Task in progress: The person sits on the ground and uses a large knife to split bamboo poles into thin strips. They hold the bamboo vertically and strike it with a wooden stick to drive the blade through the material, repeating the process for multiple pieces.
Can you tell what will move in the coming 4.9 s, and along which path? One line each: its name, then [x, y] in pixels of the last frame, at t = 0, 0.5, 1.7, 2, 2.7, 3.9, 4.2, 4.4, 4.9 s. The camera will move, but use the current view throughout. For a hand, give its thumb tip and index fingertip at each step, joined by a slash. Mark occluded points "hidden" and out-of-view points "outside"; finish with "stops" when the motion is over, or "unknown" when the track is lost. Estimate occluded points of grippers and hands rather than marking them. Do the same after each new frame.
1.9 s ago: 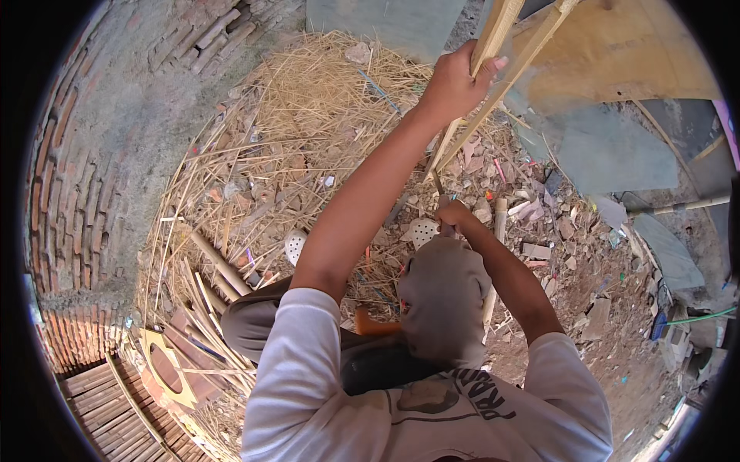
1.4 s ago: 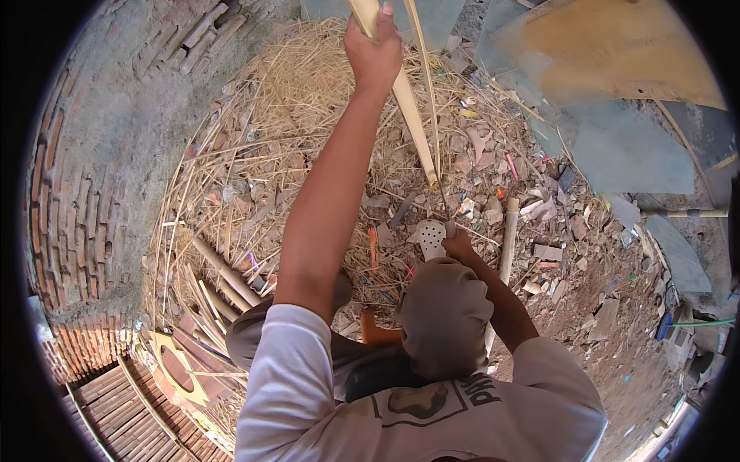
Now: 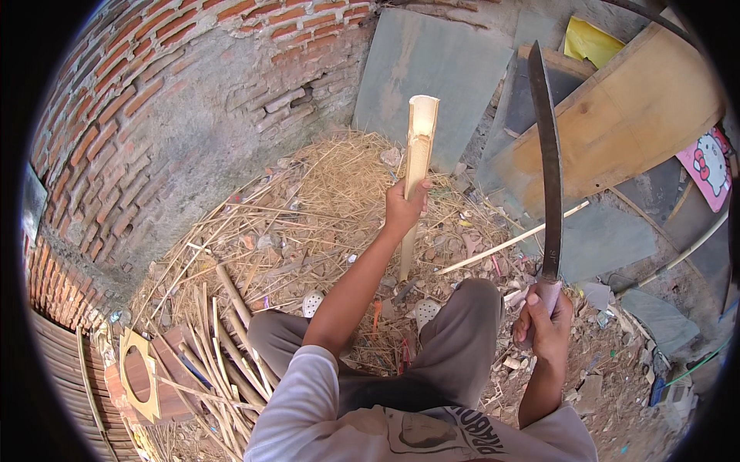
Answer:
machete with pale purple handle: [552, 191] [471, 199] [411, 206] [361, 197] [333, 159] [323, 166] [338, 179] [330, 183] [346, 203]
thick wooden stick: [486, 345] [486, 345] [486, 345] [486, 345] [501, 329] [582, 173] [699, 219] [658, 213] [689, 256]
wide split bamboo slat: [414, 185] [411, 188] [426, 194] [389, 191] [407, 178] [390, 195] [408, 199] [401, 204] [410, 202]
left hand: [425, 180]/[427, 191] [425, 184]/[425, 188] [419, 296]/[394, 254] [369, 279]/[364, 273] [312, 221]/[313, 234] [302, 207]/[294, 228] [314, 213]/[300, 233] [309, 216]/[294, 239] [324, 235]/[303, 252]
right hand: [530, 294]/[529, 300] [481, 310]/[485, 308] [407, 258]/[388, 266] [476, 235]/[464, 235] [486, 359]/[499, 358] [608, 218]/[607, 207] [708, 130]/[705, 130] [628, 192]/[629, 176] [703, 171]/[701, 169]

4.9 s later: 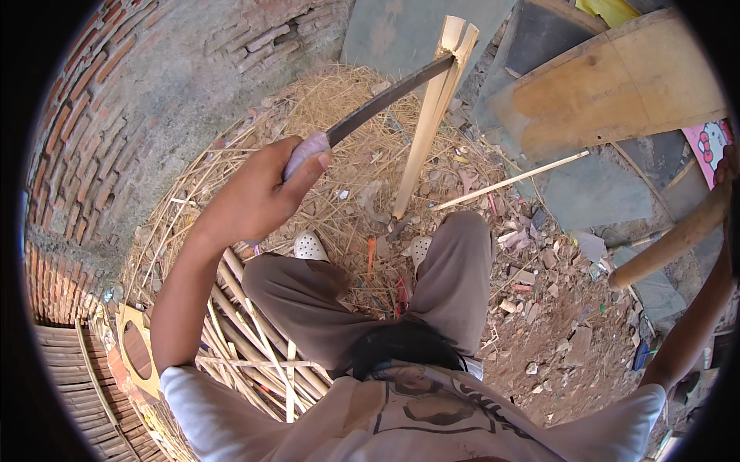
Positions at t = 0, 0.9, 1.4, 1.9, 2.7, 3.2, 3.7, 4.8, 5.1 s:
machete with pale purple handle: [353, 121] [374, 180] [373, 183] [373, 208] [387, 228] [382, 234] [382, 239] [380, 239] [377, 246]
thick wooden stick: [700, 225] [509, 236] [577, 168] [518, 183] [524, 146] [473, 205] [451, 246] [454, 223] [467, 220]
wide split bamboo slat: [428, 121] [421, 106] [406, 99] [407, 106] [427, 113] [419, 118] [409, 127] [378, 126] [374, 131]
split bamboo slat: hidden [436, 108] [419, 96] [421, 89] [404, 94] [415, 94] [417, 105] [403, 108] [400, 115]
left hand: [328, 159]/[301, 183] [353, 209]/[336, 217] [356, 222]/[345, 226] [356, 248]/[345, 248] [379, 257]/[365, 259] [376, 262]/[365, 264] [377, 262]/[367, 263] [378, 266]/[368, 267] [373, 271]/[365, 271]
right hand: [720, 151]/[718, 149] [514, 262]/[520, 251] [553, 209]/[555, 200] [523, 220]/[523, 209] [507, 208]/[509, 199] [476, 232]/[479, 225] [461, 271]/[466, 266] [468, 255]/[470, 248] [474, 245]/[477, 239]

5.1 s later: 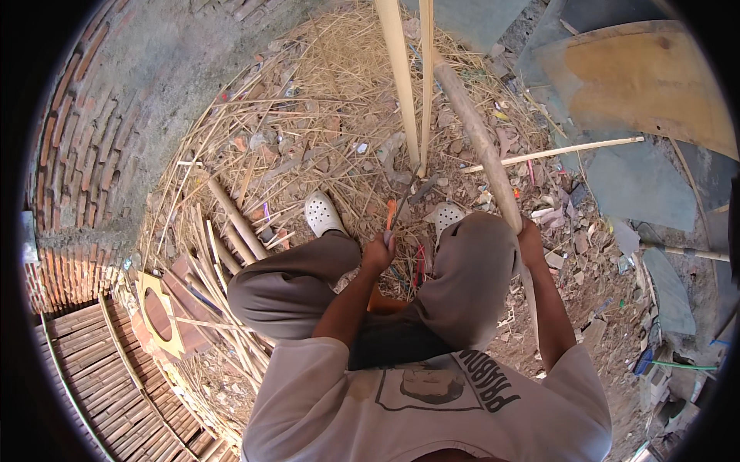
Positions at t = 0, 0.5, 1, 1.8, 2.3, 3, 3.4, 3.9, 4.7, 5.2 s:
machete with pale purple handle: [399, 209] [404, 206] [404, 206] [404, 211] [403, 215] [365, 245] [357, 238] [346, 249] [394, 225] [409, 208]
thick wooden stick: [504, 196] [468, 203] [465, 205] [462, 199] [555, 237] [529, 295] stops
wide split bamboo slat: [402, 79] [416, 62] [407, 66] [390, 70] [388, 303] [388, 303] [396, 306] [480, 307] [612, 309] [564, 236]
split bamboo slat: [428, 81] [446, 71] [432, 74] [418, 75] [388, 118] stops
left hand: [392, 237]/[383, 236] [395, 241]/[385, 237] [394, 238]/[384, 236] [393, 240]/[383, 239] [395, 230]/[397, 245] [374, 283]/[372, 284] [368, 283]/[366, 279] [363, 283]/[360, 283] [398, 238]/[394, 233] [404, 236]/[394, 234]
right hand: [507, 229]/[512, 222] [487, 252]/[490, 246] [484, 242]/[485, 236] [490, 262]/[497, 250] [528, 268]/[534, 268] [533, 304]/[550, 296] [398, 332]/[386, 328] [442, 323]/[446, 317] unknown

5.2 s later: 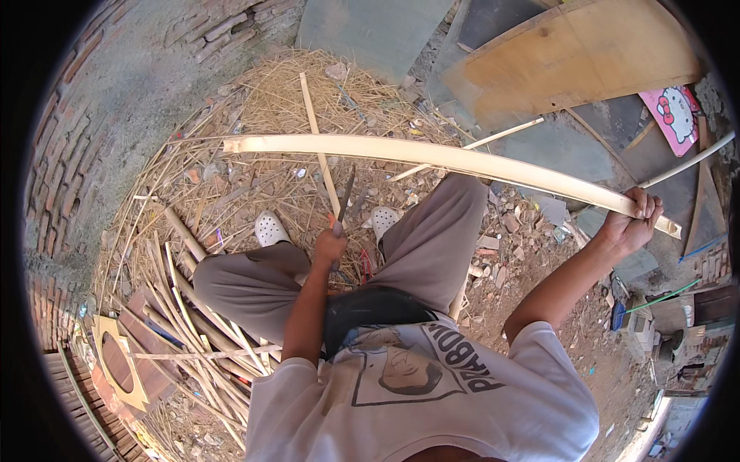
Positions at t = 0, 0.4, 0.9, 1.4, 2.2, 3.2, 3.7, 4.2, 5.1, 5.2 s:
machete with pale purple handle: [343, 210] [337, 200] [325, 196] [323, 195] [302, 212] [307, 193] [370, 167] [384, 171] [388, 163] [387, 162]
wide split bamboo slat: [462, 159] [197, 179] [214, 240] stops
split bamboo slat: [318, 141] [318, 141] [318, 141] [318, 141] [318, 141] [318, 141] [318, 141] [317, 150] [128, 158] [77, 219]
thin bamboo strip: [468, 148] [468, 148] [468, 148] [452, 160] [426, 184] hidden hidden hidden hidden hidden
left hand: [344, 234]/[335, 237] [338, 224]/[329, 225] [333, 229]/[327, 235] [332, 233]/[327, 238] [319, 239]/[320, 246] [328, 219]/[314, 216] [368, 215]/[354, 198] [329, 169]/[321, 172] [121, 135]/[131, 145] [71, 201]/[83, 211]
right hand: [660, 204]/[655, 206] [264, 162]/[264, 158] [460, 156]/[456, 157] [425, 169]/[426, 169] [422, 178]/[421, 182] [230, 249]/[223, 212] [366, 195]/[366, 201] [374, 211]/[376, 213] [374, 198]/[376, 199] [373, 199]/[377, 198]

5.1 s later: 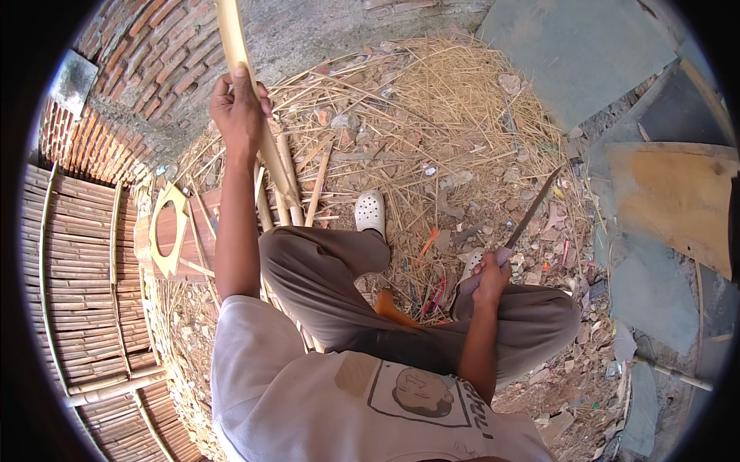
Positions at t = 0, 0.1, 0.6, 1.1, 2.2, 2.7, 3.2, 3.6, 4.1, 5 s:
machete with pale purple handle: [520, 229] [520, 227] [488, 224] [491, 232] [477, 239] [481, 241] [482, 240] [481, 228] [520, 250] hidden
wide split bamboo slat: [314, 202] [314, 202] [314, 202] [322, 235] [206, 223] [205, 225] [205, 225] hidden hidden hidden
split bamboo slat: [246, 92] [170, 128] [180, 258] [211, 305] [201, 285] [205, 318] [205, 318] hidden hidden hidden
round bamboo pole: [283, 210] [283, 210] [283, 210] [283, 210] [283, 210] [305, 268] [295, 242] [259, 132] [430, 27] [530, 131]
left hand: [241, 69]/[252, 82] [164, 114]/[176, 126] [186, 287]/[179, 298] [329, 285]/[305, 268] [194, 272]/[181, 278] [317, 283]/[305, 280] [309, 277]/[296, 274] [246, 180]/[220, 158] [442, 79]/[406, 36] [553, 151]/[545, 148]
right hand: [487, 253]/[488, 256] [486, 253]/[489, 255] [470, 251]/[472, 254] [476, 262]/[478, 263] [464, 265]/[468, 265] [468, 267]/[472, 268] [470, 268]/[472, 268] [466, 257]/[468, 258] [491, 276]/[492, 277] [636, 420]/[639, 417]

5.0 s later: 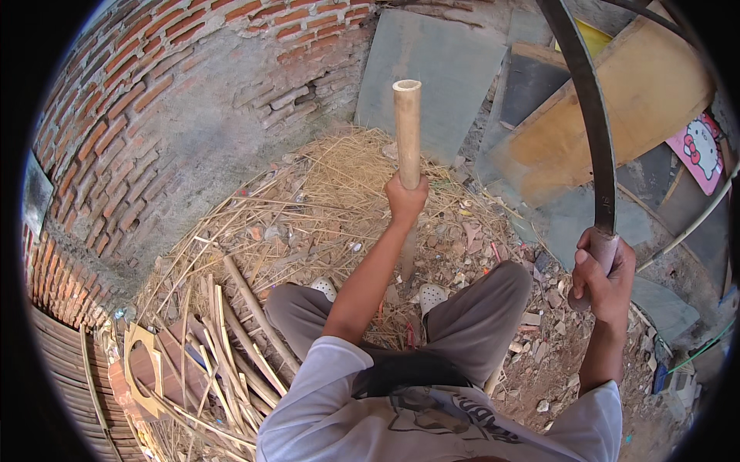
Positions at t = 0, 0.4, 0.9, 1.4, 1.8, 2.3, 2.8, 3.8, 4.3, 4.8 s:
machete with pale purple handle: [600, 150] [499, 163] [680, 104] [506, 168] [479, 167] [491, 173] [482, 176] [450, 194] [407, 181] [337, 178]
round bamboo pole: [409, 176] [428, 185] [434, 190] [431, 193] [426, 190] [420, 190] [412, 194] [406, 180] [412, 175] [392, 183]
left hand: [423, 176]/[418, 177] [437, 185]/[433, 188] [443, 189]/[435, 185] [442, 195]/[438, 194] [439, 197]/[435, 198] [434, 199]/[430, 201] [429, 202]/[422, 193] [401, 156]/[412, 161] [442, 311]/[381, 231] [342, 273]/[315, 236]
right hand: [578, 250]/[582, 251] [519, 247]/[525, 250] [596, 168]/[601, 180] [526, 261]/[535, 256] [481, 253]/[490, 255] [499, 260]/[514, 250] [493, 264]/[505, 253] [430, 275]/[442, 261] [382, 221]/[382, 241] [503, 199]/[495, 205]

